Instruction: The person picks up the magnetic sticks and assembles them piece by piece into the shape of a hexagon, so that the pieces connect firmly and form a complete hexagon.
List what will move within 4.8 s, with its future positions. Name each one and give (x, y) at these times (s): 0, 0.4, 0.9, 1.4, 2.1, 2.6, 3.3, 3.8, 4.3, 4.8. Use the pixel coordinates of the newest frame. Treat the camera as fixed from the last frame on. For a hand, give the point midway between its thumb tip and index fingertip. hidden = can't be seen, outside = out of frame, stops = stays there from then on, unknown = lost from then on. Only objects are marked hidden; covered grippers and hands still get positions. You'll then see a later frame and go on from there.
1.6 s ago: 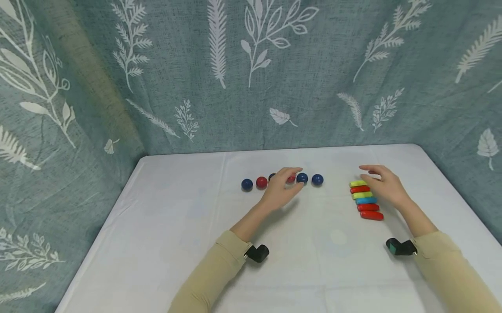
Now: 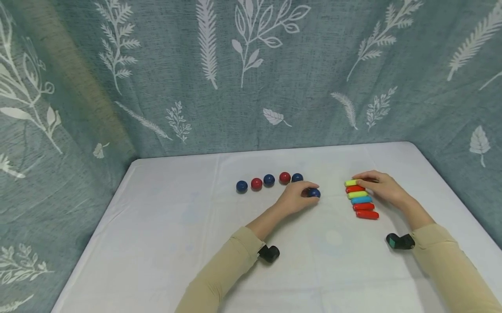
dark blue magnetic ball: (315, 194) (300, 204) (282, 219) (267, 227) (266, 229) (263, 233) stops
dark blue magnetic ball: (297, 178) (297, 178) (297, 178) (297, 178) (297, 178) (297, 178) (297, 178) (297, 178) (297, 179) (302, 187)
yellow-green magnetic stick: (352, 183) (352, 183) (351, 183) (339, 184) (315, 197) (294, 215) (277, 225) stops
left hand: (307, 192) (292, 201) (276, 215) (260, 222) (261, 226) (259, 229) stops
right hand: (342, 179) (340, 179) (338, 180) (324, 182) (301, 197) (280, 215) (264, 226) (272, 199) (285, 177) (284, 189)

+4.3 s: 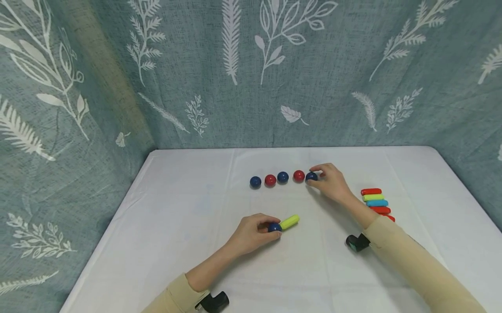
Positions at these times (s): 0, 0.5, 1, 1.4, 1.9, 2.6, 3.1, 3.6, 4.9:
dark blue magnetic ball: (311, 178) (316, 187) (305, 206) (300, 213) (299, 216) (298, 219) (292, 221) stops
yellow-green magnetic stick: (289, 222) (289, 222) (287, 222) (286, 222) (284, 223) (285, 224) (279, 226) stops
red magnetic stick: (371, 191) (371, 191) (371, 191) (371, 191) (371, 191) (371, 191) (371, 190) (354, 190) (306, 217)
left hand: (270, 226) (270, 226) (268, 225) (267, 226) (274, 221) (284, 217) (280, 218) stops
right hand: (298, 175) (297, 188) (289, 206) (285, 212) (284, 214) (308, 202) (348, 189) (335, 190) (288, 218)

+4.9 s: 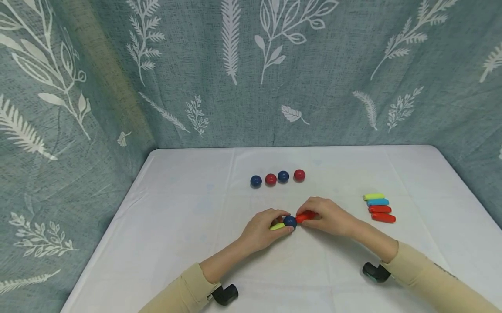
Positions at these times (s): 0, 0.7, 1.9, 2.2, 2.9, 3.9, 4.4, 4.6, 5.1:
dark blue magnetic ball: hidden (244, 233) (232, 235) (232, 235) (231, 234) (228, 237) (222, 238) stops
dark blue magnetic ball: (290, 223) (281, 222) (269, 222) (268, 223) (269, 223) hidden hidden hidden hidden
red magnetic ball: (300, 176) (300, 176) (301, 193) (301, 205) (299, 214) (295, 217) (289, 220) stops
yellow-green magnetic stick: (278, 226) hidden hidden hidden hidden (241, 232) (235, 233) stops
red magnetic stick: (306, 217) (295, 219) (285, 219) (284, 218) (285, 219) (284, 221) (279, 222) stops
yellow-green magnetic stick: (374, 197) (374, 197) (374, 197) (374, 197) (374, 197) (374, 197) (365, 196) (352, 197) (315, 213)
right hand: (288, 218) (286, 216) (287, 193) (287, 206) (285, 214) (328, 197) (346, 194) (335, 196) (300, 212)

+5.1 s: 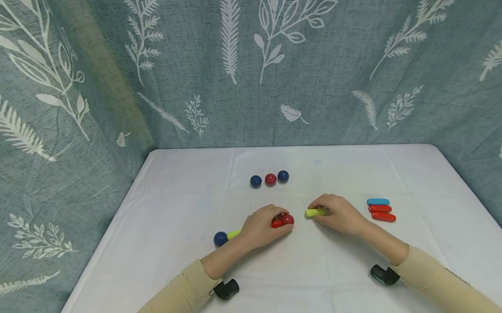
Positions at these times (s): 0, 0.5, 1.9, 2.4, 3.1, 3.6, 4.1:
dark blue magnetic ball: (220, 239) (220, 239) (214, 236) (213, 236) (208, 237) stops
red magnetic ball: (288, 220) (287, 221) (282, 219) (281, 220) (275, 219) (279, 220) hidden
dark blue magnetic ball: (283, 177) (283, 177) (283, 177) (301, 190) (308, 212) stops
red magnetic stick: (277, 223) (276, 223) hidden hidden hidden hidden (254, 225)
yellow-green magnetic stick: (315, 212) (303, 217) (298, 217) (296, 218) (291, 217) (291, 217) (296, 216)
left hand: (279, 218) (279, 218) (285, 217) (284, 217) (279, 217) (282, 216) (297, 210)
right hand: (300, 212) (288, 216) (270, 177) (286, 189) (292, 210) (294, 212) (308, 210)

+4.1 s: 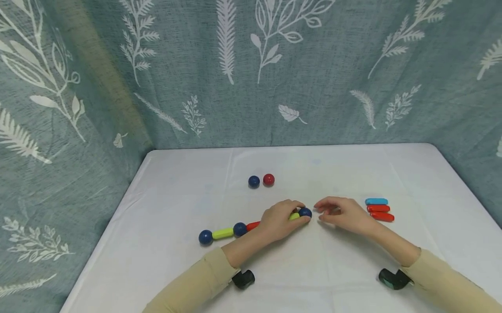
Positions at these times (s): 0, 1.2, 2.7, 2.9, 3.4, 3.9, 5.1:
dark blue magnetic ball: (206, 237) (193, 241) (181, 241) (181, 242) (180, 241) (180, 241) (188, 231)
dark blue magnetic ball: (240, 230) (227, 233) (216, 234) (215, 235) (215, 235) (215, 235) (225, 220)
red magnetic ball: hidden hidden (247, 226) (247, 226) (247, 226) (247, 226) (256, 213)
dark blue magnetic ball: (305, 214) (294, 219) (284, 220) (283, 220) (283, 221) (283, 222) (286, 204)
red magnetic ball: (268, 180) (268, 180) (268, 180) (268, 180) (275, 184) (309, 202) (317, 200)
yellow-green magnetic stick: (223, 234) (210, 237) (198, 238) (198, 238) (197, 238) (198, 238) (209, 227)
red magnetic stick: (253, 226) (241, 230) (232, 232) (233, 232) (232, 232) (232, 232) (240, 217)
yellow-green magnetic stick: (294, 217) (282, 222) hidden hidden hidden hidden (271, 209)
light blue magnetic stick: (376, 202) (332, 208) (300, 220) (299, 220) (298, 221) (299, 221) (301, 203)
left hand: (296, 211) (285, 217) (286, 219) (286, 219) (285, 220) (285, 221) (230, 215)
right hand: (306, 210) (315, 206) (278, 193) (266, 183) (262, 185) (293, 201) (296, 203)

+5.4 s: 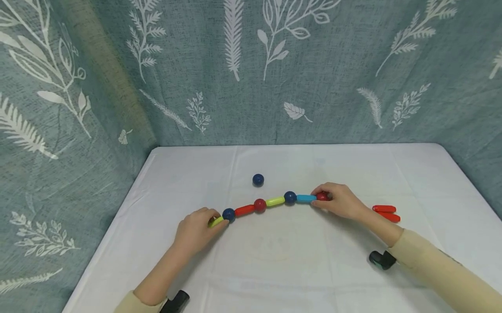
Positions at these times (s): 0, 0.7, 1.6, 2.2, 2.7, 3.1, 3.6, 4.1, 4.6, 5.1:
dark blue magnetic ball: (206, 240) (240, 268) (280, 268) (289, 275) (296, 279) (298, 281) (306, 272) stops
dark blue magnetic ball: (229, 215) (245, 229) hidden hidden hidden (263, 259) (267, 259) (268, 265) stops
red magnetic ball: (260, 206) (269, 207) (265, 215) (263, 221) (261, 220) (262, 218) (260, 220) (260, 223) (260, 226) (257, 230)
dark blue magnetic ball: (290, 198) (293, 190) (285, 193) (277, 193) (274, 193) (274, 194) (272, 196) (271, 197) hidden hidden
red magnetic ball: (322, 197) (324, 195) (316, 193) (307, 191) (304, 192) (304, 193) (303, 195) (302, 195) (303, 196) (299, 197)
yellow-green magnetic stick: (217, 222) (243, 247) (267, 260) (275, 267) (282, 270) (280, 269) (287, 266) stops
red magnetic stick: (245, 210) (257, 218) (261, 225) (261, 229) (262, 231) (263, 235) (264, 240) (265, 245) stops
yellow-green magnetic stick: (275, 202) (282, 198) (276, 203) (270, 206) (269, 205) (269, 207) (266, 208) (267, 204) (265, 215) (261, 219)
light blue magnetic stick: (306, 199) (308, 194) (300, 194) (292, 194) (289, 193) stops
left hand: (216, 220) (229, 238) (262, 259) (271, 269) (277, 273) (261, 264) (262, 260) (276, 232) (293, 192) (290, 194)
right hand: (301, 199) (302, 195) (295, 195) (286, 193) (284, 193) (285, 194) (283, 196) (283, 196) (323, 193) (358, 204)

